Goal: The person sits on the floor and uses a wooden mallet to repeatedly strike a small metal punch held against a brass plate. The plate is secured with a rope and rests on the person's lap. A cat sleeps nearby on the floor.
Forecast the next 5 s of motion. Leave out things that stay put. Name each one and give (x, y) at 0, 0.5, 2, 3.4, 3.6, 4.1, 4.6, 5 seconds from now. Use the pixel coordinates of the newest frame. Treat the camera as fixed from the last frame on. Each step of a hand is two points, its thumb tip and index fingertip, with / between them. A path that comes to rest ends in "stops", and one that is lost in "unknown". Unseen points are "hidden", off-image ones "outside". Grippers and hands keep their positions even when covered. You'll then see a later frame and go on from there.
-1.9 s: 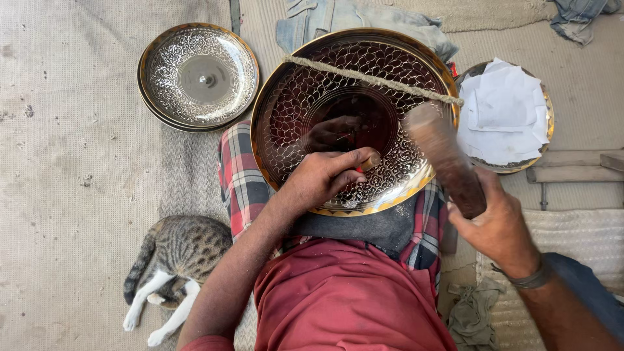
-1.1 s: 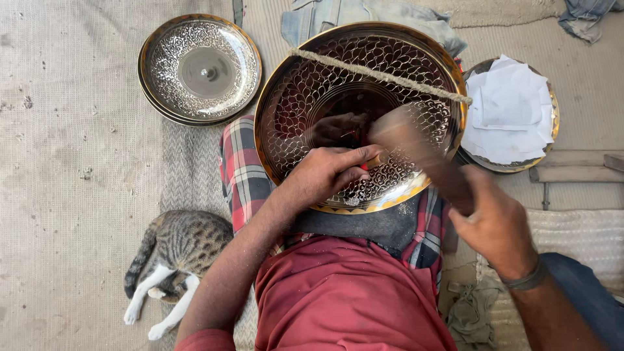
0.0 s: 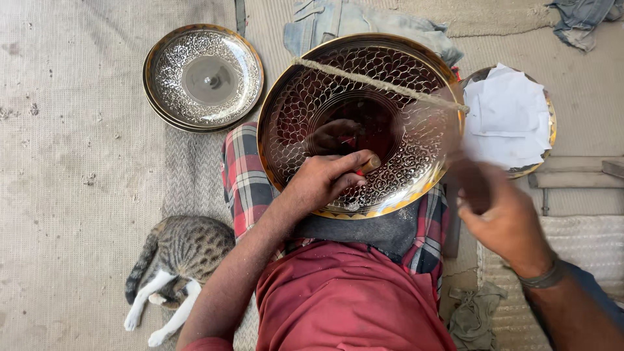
wooden mallet stick: (456, 166) (445, 186) (467, 175) (439, 182) (443, 193) (455, 205) (465, 186) (483, 186)
left hand: (364, 183)/(371, 153) (362, 186)/(371, 157) (365, 191)/(373, 159) (364, 188)/(377, 159) (362, 189)/(377, 160) (371, 187)/(383, 153) stops
right hand: (455, 202)/(467, 181) (458, 213)/(472, 170) (458, 215)/(474, 180) (456, 214)/(466, 175) (459, 230)/(472, 188) (448, 237)/(472, 206) (462, 220)/(479, 186) (465, 228)/(485, 186)

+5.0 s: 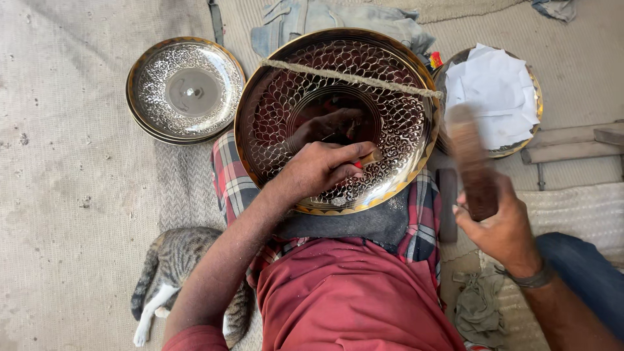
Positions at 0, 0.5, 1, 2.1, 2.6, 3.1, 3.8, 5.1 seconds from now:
wooden mallet stick: (474, 168) (439, 177) (546, 178) (471, 169) (441, 174) (543, 166) (474, 157) (520, 156)
left hand: (364, 178)/(374, 143) (366, 176)/(378, 143) (363, 169)/(373, 142) (358, 180)/(373, 149) (359, 178)/(373, 150) (360, 175)/(372, 144) (352, 182)/(363, 152) (353, 178)/(364, 149)
right hand: (461, 211)/(475, 167) (457, 208)/(470, 172) (469, 203)/(491, 179) (446, 206)/(463, 173) (448, 208)/(462, 172) (459, 200)/(477, 186) (449, 199)/(462, 161) (455, 194)/(475, 178)

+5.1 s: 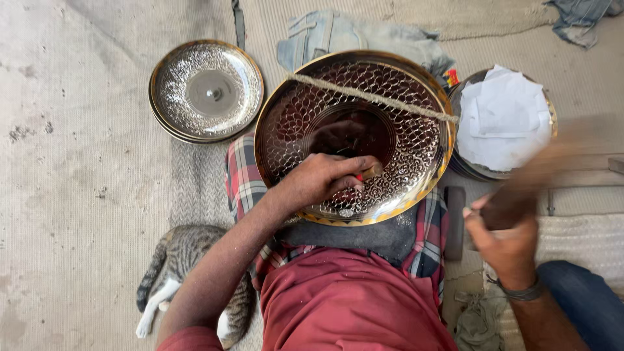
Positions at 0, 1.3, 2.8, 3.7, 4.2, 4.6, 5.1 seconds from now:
wooden mallet stick: (531, 180) (485, 237) (471, 226) (477, 211) (533, 192) (447, 197) (454, 202)
small metal punch with red band: (369, 173) (385, 212) (384, 203) (364, 175) (371, 181) stops
left hand: (363, 189)/(376, 162) (371, 219)/(402, 205) (372, 214)/(398, 193) (370, 194)/(378, 162) (365, 196)/(379, 167) stops
right hand: (463, 213)/(484, 198) (444, 243)/(463, 229) (449, 251)/(468, 223) (446, 245)/(469, 226) (463, 227)/(476, 203) (469, 217)/(478, 191) (468, 227)/(487, 193)

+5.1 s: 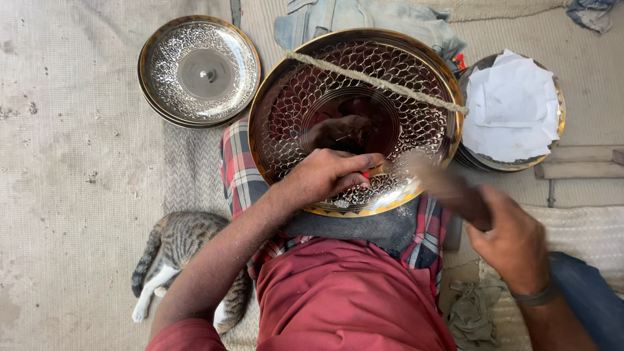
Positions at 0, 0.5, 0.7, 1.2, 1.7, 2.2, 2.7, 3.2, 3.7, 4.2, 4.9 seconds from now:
wooden mallet stick: (454, 193) (487, 200) (469, 190) (444, 188) (463, 194) (489, 197) (482, 185) (436, 198) (443, 196) (492, 193) (484, 177)
small metal punch with red band: (373, 172) (375, 171) (368, 170) (374, 174) (375, 174) (378, 174) (370, 170) (373, 180) (376, 180) (379, 179) (276, 123)
left hand: (368, 186)/(384, 157) (368, 188)/(384, 160) (369, 186)/(381, 154) (371, 187)/(385, 157) (369, 188)/(386, 159) (370, 188)/(387, 159) (367, 186)/(379, 156) (366, 194)/(386, 166) (371, 193)/(388, 164) (371, 192)/(390, 166) (289, 140)/(273, 119)
right hand: (468, 218)/(489, 184) (472, 225)/(490, 190) (472, 224)/(494, 187) (460, 211)/(472, 185) (465, 219)/(484, 188) (472, 225)/(490, 189) (456, 226)/(475, 195) (451, 226)/(461, 196) (455, 226)/(471, 192) (456, 225)/(477, 193) (440, 214)/(466, 191)

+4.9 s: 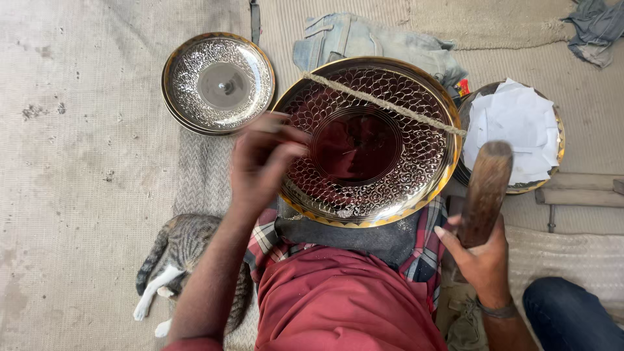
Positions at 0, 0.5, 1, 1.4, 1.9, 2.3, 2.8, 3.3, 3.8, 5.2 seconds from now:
wooden mallet stick: (485, 198) (459, 150) (410, 191) (385, 182) (389, 166) (386, 173) (387, 180) (391, 176) (388, 173) (395, 181)
small metal punch with red band: (288, 135) (245, 121) (324, 205) (333, 205) (333, 206) (333, 207) (333, 206) (330, 206) (331, 206) (338, 202)
left hand: (298, 152)/(285, 131) (243, 119)/(225, 109) (338, 209)/(318, 193) (345, 209)/(331, 193) (344, 211)/(332, 197) (342, 212)/(333, 197) (341, 212)/(333, 195) (340, 212)/(328, 194) (342, 212)/(329, 193) (345, 212)/(336, 189)
right hand: (441, 232)/(467, 210) (429, 192)/(454, 164) (424, 236)/(433, 180) (425, 214)/(414, 155) (439, 202)/(410, 151) (440, 205)/(412, 156) (440, 208)/(412, 162) (434, 212)/(420, 156) (439, 205)/(412, 158) (437, 219)/(425, 164)

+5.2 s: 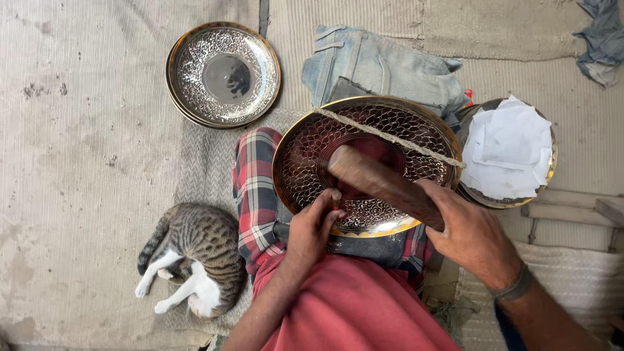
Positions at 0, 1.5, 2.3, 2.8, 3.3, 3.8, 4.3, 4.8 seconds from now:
wooden mallet stick: (390, 189) (421, 216) (398, 208) (420, 201) (407, 208) (403, 216) (397, 211) (408, 208)
small metal punch with red band: (333, 203) (335, 204) (341, 200) (346, 196) (346, 198) (343, 200) (343, 198) (345, 195)
left hand: (340, 213)/(333, 190) (339, 212)/(333, 187) (341, 210)/(342, 187) (344, 211)/(348, 186) stops
right hand: (425, 229)/(420, 176) (426, 235)/(423, 184) (416, 248)/(419, 194) (425, 244)/(434, 204) (424, 250)/(433, 206) (421, 248)/(428, 208) (422, 250)/(427, 207) (421, 243)/(429, 207)

